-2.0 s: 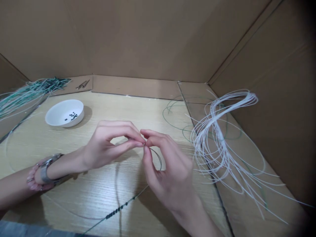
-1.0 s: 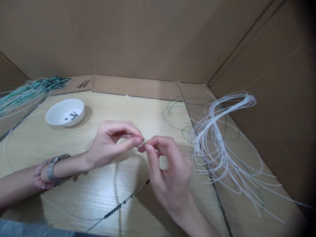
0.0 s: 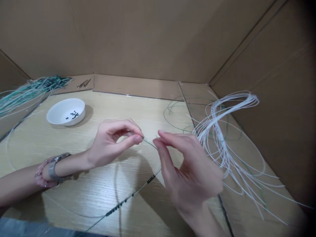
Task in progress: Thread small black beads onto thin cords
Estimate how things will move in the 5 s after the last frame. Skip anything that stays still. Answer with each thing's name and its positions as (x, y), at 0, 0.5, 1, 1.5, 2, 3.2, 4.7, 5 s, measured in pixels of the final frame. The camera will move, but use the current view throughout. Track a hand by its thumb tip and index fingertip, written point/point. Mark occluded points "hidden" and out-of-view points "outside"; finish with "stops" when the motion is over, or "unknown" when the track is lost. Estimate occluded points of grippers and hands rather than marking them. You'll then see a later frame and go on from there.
green and white cord strung with black beads: (121, 203) (122, 205) (122, 204) (122, 209) (123, 208) (120, 206) (121, 148) (110, 150)
left hand: (142, 137)/(143, 139) (142, 138)/(143, 140) (143, 139)/(144, 142) (145, 144)/(144, 146) (144, 145)/(143, 146) (142, 140)/(144, 141) (105, 173)/(111, 165) (87, 162)/(88, 169)
right hand: (159, 142)/(154, 139) (152, 144)/(146, 145) (151, 145)/(145, 146) (149, 143)/(146, 148) (152, 144)/(148, 149) (147, 142)/(144, 146) (155, 120)/(152, 117) (156, 132)/(152, 128)

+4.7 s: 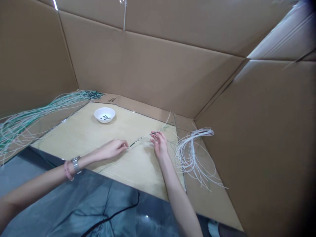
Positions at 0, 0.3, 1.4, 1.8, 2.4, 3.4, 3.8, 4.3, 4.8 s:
green and white cord strung with black beads: (135, 142) (130, 140) (118, 145) (116, 149) (112, 147) (112, 154) (118, 153) (117, 151) (112, 152)
left hand: (129, 149)/(129, 149) (121, 141)/(118, 146) (103, 148)/(98, 156) (101, 150)/(98, 156) (103, 147)/(102, 153) (106, 149)/(102, 155) (101, 145)/(96, 150) (99, 143)/(96, 149) (99, 146)/(93, 151)
right hand: (157, 131)/(155, 129) (157, 136)/(154, 135) (113, 146)/(115, 147) (120, 148)/(119, 147) (124, 148)/(121, 146) (106, 153)/(108, 152) (115, 153)/(117, 153) (112, 153)/(116, 149) (100, 149)/(102, 148)

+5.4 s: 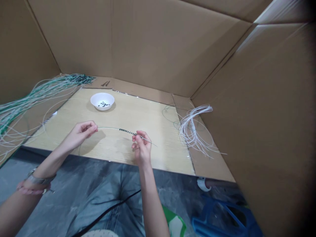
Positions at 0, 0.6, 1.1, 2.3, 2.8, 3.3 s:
green and white cord strung with black beads: (126, 132) (130, 131) (138, 129) (139, 131) stops
left hand: (99, 127)/(95, 133) (124, 129)/(127, 139) (143, 124)/(143, 132) (145, 125)/(140, 132) (147, 126)/(140, 134) (145, 125)/(142, 135)
right hand: (134, 135)/(136, 132) (143, 125)/(138, 126) (144, 120)/(143, 124) (145, 126)/(142, 123) (144, 125)/(144, 125) (143, 124)/(141, 125)

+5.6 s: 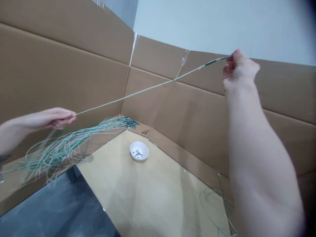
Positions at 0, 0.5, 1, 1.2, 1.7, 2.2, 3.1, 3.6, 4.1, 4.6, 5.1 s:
green and white cord strung with black beads: (158, 86) (100, 126) (99, 127) hidden hidden hidden hidden hidden hidden hidden hidden
small white bowl: (139, 151) (139, 151) (139, 151) (139, 151) (142, 156) (153, 162) (151, 163) (150, 163) stops
pinch of small black beads: (138, 154) (138, 154) (138, 154) (138, 154) (141, 158) (150, 168) (145, 168) (145, 167) (144, 168) hidden hidden
right hand: (228, 48)/(201, 69) (138, 103)/(139, 103) (142, 119)/(143, 119) (147, 130)/(147, 130) (147, 156)/(148, 154) (162, 160)/(163, 157) (143, 168)/(144, 166) stops

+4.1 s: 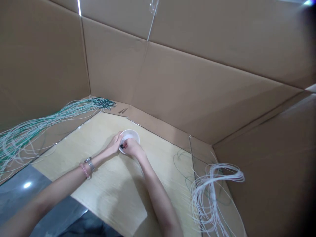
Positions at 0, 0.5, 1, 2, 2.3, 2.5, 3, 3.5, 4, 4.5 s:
small white bowl: (129, 141) (129, 141) (129, 142) (124, 135) (122, 133) (122, 133) (123, 134) (127, 139) stops
pinch of small black beads: (123, 145) hidden hidden (145, 134) (146, 136) (147, 137) (144, 138) (141, 140) stops
left hand: (123, 133)/(125, 132) (125, 135)/(125, 134) (124, 134)/(126, 135) (118, 128)/(120, 130) (116, 127)/(117, 129) (116, 127)/(117, 129) (117, 127)/(118, 129) (121, 132)/(124, 133) stops

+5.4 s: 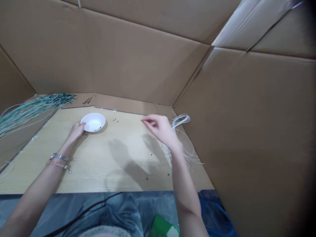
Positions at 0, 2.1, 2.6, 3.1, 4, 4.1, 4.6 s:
left hand: (87, 123)/(86, 123) (124, 143)/(125, 145) (121, 129)/(120, 126) (105, 127)/(107, 127) (117, 144)/(120, 146) (124, 147)/(126, 149) (155, 147)/(154, 145)
right hand: (144, 123)/(139, 123) (117, 125)/(118, 123) (119, 120)/(120, 118) (122, 119)/(123, 117) (159, 139)/(159, 138) (161, 148)/(162, 148) (163, 157)/(167, 153)

